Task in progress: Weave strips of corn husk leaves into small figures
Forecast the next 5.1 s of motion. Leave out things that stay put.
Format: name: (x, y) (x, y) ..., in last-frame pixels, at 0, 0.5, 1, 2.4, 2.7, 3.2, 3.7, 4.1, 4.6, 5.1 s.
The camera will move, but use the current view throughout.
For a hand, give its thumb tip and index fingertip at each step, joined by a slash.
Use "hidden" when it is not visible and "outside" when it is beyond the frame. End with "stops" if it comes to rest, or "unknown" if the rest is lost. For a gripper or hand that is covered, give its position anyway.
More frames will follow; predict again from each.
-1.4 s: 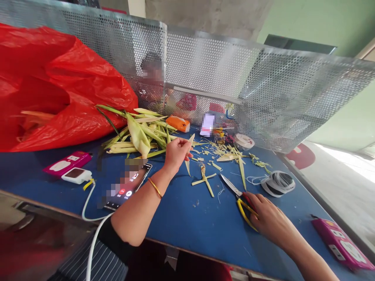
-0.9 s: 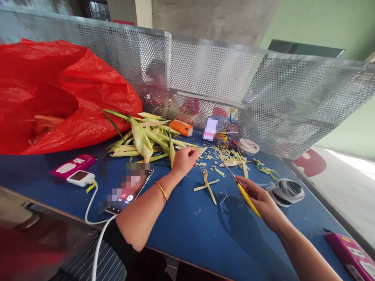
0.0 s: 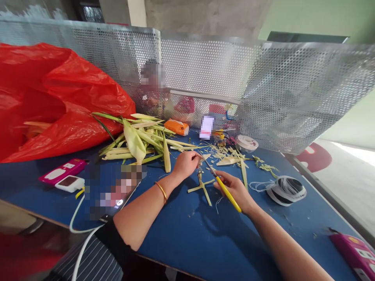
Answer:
scissors with yellow and red handles: (219, 180) (223, 176) (225, 182) (222, 189) stops
pale tapered corn husk strip: (203, 158) (201, 157) (193, 159) (213, 172) (214, 163) (212, 152) (200, 155) (203, 157) (204, 158) (207, 156)
left hand: (198, 157)/(202, 161) (199, 156)/(200, 162) (195, 152)/(197, 152) (215, 166)/(204, 171) (204, 151)/(197, 159) (191, 143)/(194, 155) (212, 168)/(212, 167) (209, 168)/(214, 164) (212, 172)/(216, 162) (215, 167)/(214, 163)
right hand: (211, 183)/(210, 174) (217, 178)/(216, 173) (227, 185)/(228, 181) (219, 175)/(222, 179) (228, 168)/(231, 171) (223, 169)/(224, 171) (212, 170)/(212, 174) (213, 171)/(213, 169) (216, 171)/(213, 172) (213, 173)/(211, 173)

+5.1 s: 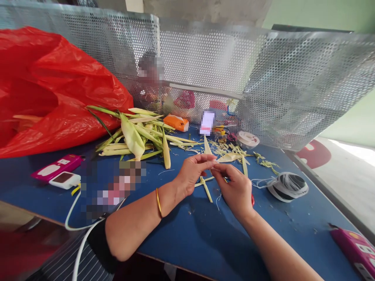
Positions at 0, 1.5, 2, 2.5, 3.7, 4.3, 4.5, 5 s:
pale tapered corn husk strip: (208, 151) (210, 150) (212, 149) (216, 149) (213, 151) (216, 150) (213, 153) (209, 152)
left hand: (217, 164)/(215, 159) (214, 166)/(217, 157) (216, 168)/(221, 160) (222, 171)/(222, 159) (213, 170)/(220, 160) (220, 171)/(222, 161) (218, 169)/(220, 160) (215, 169)/(216, 160)
right hand: (215, 170)/(212, 170) (216, 169)/(212, 168) (218, 167)/(218, 171) (218, 168)/(223, 163) (218, 168)/(217, 170) (218, 167)/(224, 161) (220, 166)/(223, 158) (218, 168)/(215, 168)

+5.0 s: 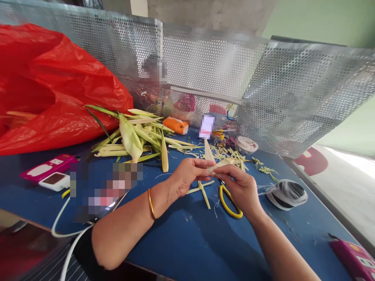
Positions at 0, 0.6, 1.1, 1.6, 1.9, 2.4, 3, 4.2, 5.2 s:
pale tapered corn husk strip: (209, 157) (211, 156) (212, 156) (211, 155) (212, 154) (213, 155) (212, 161) (212, 164) (212, 165)
right hand: (217, 173)/(214, 174) (218, 172)/(217, 174) (219, 171)/(222, 170) (220, 172)/(217, 173) (219, 172)/(217, 174) (221, 172)/(220, 173) (221, 171)/(220, 175) (220, 171)/(218, 174) (218, 172)/(218, 172)

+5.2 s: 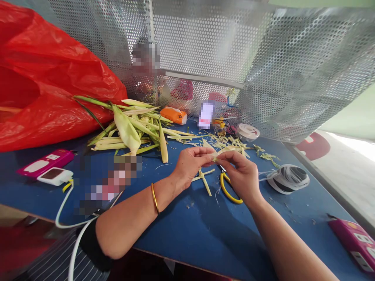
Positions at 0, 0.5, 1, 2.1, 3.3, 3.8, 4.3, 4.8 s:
pale tapered corn husk strip: (212, 153) (213, 152) (211, 152) (211, 149) (213, 150) (218, 153) (215, 152) (219, 152)
left hand: (216, 156)/(215, 152) (218, 159)/(218, 154) (216, 156)/(212, 147) (215, 159)/(216, 159) (213, 157)/(215, 158) (217, 160)/(220, 163) (215, 157)/(216, 161) (217, 158)/(218, 159)

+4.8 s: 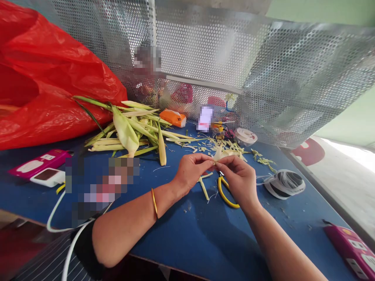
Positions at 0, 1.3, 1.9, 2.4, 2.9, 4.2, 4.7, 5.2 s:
scissors with yellow and red handles: (223, 182) (223, 182) (223, 182) (223, 182) (223, 182) (224, 177) (233, 166) (223, 169)
pale tapered corn husk strip: (217, 156) (217, 158) (217, 158) (218, 162) (220, 160) (206, 150) (199, 142) (192, 139)
left hand: (215, 162)/(216, 163) (216, 163)/(215, 161) (215, 159)/(214, 159) (213, 161)/(213, 159) (215, 160)/(213, 156) (203, 151)/(201, 152) (196, 146)/(195, 146) (190, 143)/(190, 142)
right hand: (217, 163)/(218, 165) (218, 164)/(217, 166) (215, 163)/(220, 159) (211, 164)/(216, 161) (213, 164)/(216, 160) (232, 186)/(229, 177) (231, 176)/(226, 165) (214, 179)/(215, 163)

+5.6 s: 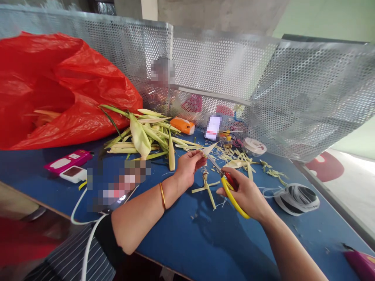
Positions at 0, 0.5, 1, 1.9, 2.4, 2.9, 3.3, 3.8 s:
scissors with yellow and red handles: (224, 177) (225, 179) (225, 179) (229, 184) (233, 191) stops
pale tapered corn husk strip: (207, 150) (208, 152) (205, 155) (216, 164) (223, 168) (223, 167) (224, 168) (226, 171)
left hand: (203, 153)/(202, 152) (205, 155)/(204, 154) (205, 155)/(203, 154) (218, 161)/(215, 161) (226, 171)/(223, 171) (225, 170)/(223, 172) (226, 171)/(224, 173) (220, 171)/(224, 171)
right hand: (217, 187)/(219, 170) (218, 185)/(218, 172) (219, 182)/(219, 172) (225, 176)/(226, 174) (222, 173)/(224, 174) (223, 174)/(225, 172) (224, 175)/(224, 175) (231, 171)/(234, 172)

